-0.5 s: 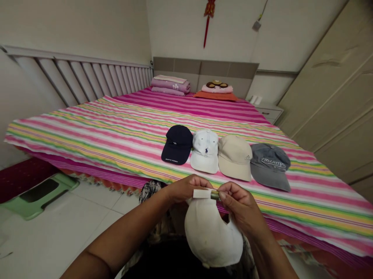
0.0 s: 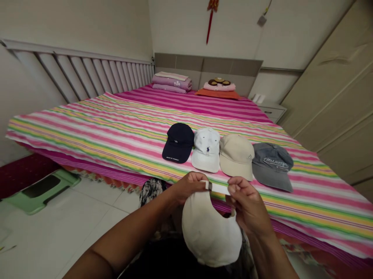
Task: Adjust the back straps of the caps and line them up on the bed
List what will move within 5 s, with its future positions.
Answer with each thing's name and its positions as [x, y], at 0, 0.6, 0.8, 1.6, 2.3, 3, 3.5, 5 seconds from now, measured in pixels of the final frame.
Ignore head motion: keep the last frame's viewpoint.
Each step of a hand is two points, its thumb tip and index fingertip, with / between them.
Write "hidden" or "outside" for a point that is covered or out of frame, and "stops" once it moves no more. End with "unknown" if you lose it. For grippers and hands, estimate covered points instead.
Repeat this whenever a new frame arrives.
white CK logo cap: [210, 229] [200, 221] [199, 214] [108, 135] [162, 142] [158, 154] stops
navy cap: [179, 143] [179, 143] [179, 143] [175, 139] [204, 150] [191, 202] [202, 221] [172, 208]
left hand: [210, 186]/[206, 188] [201, 176]/[203, 176] [181, 192]/[192, 186] [126, 156]/[128, 151] [148, 149]/[149, 148] [176, 174]/[185, 162] [197, 190]/[200, 183] [150, 196]/[156, 188]
right hand: [229, 186]/[230, 183] [208, 200]/[210, 200] [216, 188]/[215, 184] [182, 152]/[182, 156] [215, 173]/[218, 173] [210, 198]/[207, 193] [209, 187]/[212, 194] [199, 190]/[195, 188]

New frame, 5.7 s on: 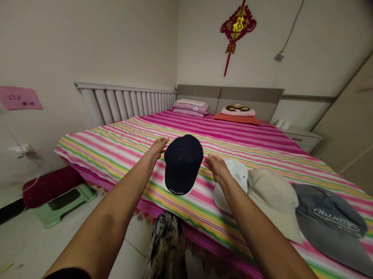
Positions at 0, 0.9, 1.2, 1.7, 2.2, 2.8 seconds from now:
navy cap: [183, 162] [187, 170] stops
pale blue polo logo cap: [234, 180] [226, 193] [228, 234] outside outside outside
left hand: [171, 140]/[171, 140] [196, 180]/[207, 188] [209, 193]/[213, 188] [233, 243]/[242, 231] [241, 239]/[244, 237] [245, 246]/[240, 242]
right hand: [207, 155]/[209, 159] [238, 221]/[240, 222] [252, 277]/[245, 260] [260, 241]/[258, 244] [264, 245]/[267, 257] [257, 245]/[258, 258]

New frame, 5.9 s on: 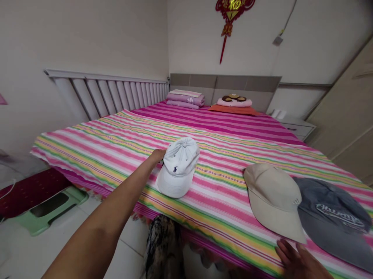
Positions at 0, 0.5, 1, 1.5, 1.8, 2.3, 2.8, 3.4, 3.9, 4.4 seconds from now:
beige cap: [274, 198] [272, 197] [272, 195] [254, 199] [236, 264] outside outside outside outside outside
right hand: [290, 242]/[290, 243] [286, 231]/[284, 220] [288, 229]/[283, 216] [277, 237]/[267, 225] [258, 273]/[253, 261] outside outside outside outside outside

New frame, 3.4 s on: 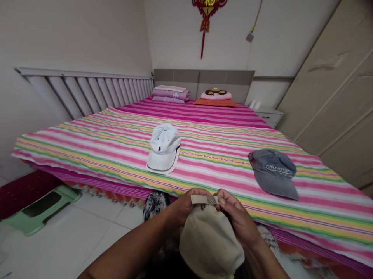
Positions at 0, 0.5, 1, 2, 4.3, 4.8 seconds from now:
beige cap: [211, 239] [213, 242] [211, 244] [167, 213] [163, 145] [163, 145]
gray Always cap: [274, 172] [274, 172] [274, 172] [274, 172] [274, 172] [260, 169]
left hand: [210, 203]/[215, 205] [210, 205]/[214, 207] [197, 202]/[202, 211] [156, 176]/[163, 172] unknown
right hand: [219, 198]/[223, 206] [220, 200]/[224, 208] [225, 199]/[227, 205] [193, 205]/[181, 195] [272, 193]/[276, 197] [267, 185]/[266, 181]

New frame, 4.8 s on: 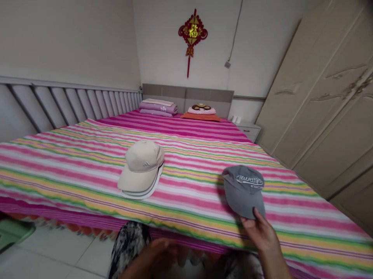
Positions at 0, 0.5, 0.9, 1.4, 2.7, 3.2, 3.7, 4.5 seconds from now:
gray Always cap: [244, 189] [201, 247] [202, 270] outside outside outside outside outside
left hand: [167, 239]/[177, 242] [182, 211]/[190, 189] [189, 227]/[200, 208] [194, 236]/[195, 235] [187, 239]/[188, 241] [185, 239]/[184, 242] [186, 245]/[183, 249] [181, 248]/[179, 244]
right hand: [252, 207]/[251, 202] [220, 273]/[212, 257] [212, 235]/[204, 236] [201, 235]/[202, 233] [196, 242]/[194, 245] [193, 249]/[182, 234] [193, 241]/[189, 245] [185, 252]/[184, 230]

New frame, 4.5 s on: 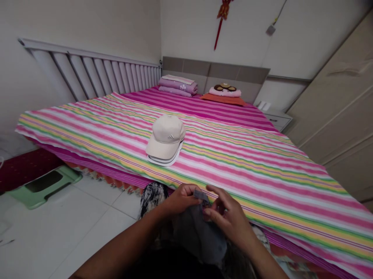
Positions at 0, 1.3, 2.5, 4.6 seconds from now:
gray Always cap: [200, 229] [156, 187] [166, 140] [165, 141]
left hand: [204, 201]/[201, 200] [136, 153]/[137, 154] [153, 117]/[154, 121] [149, 145]/[151, 147]
right hand: [208, 205]/[206, 191] [180, 171]/[177, 178] [188, 126]/[186, 129] [174, 155]/[176, 158]

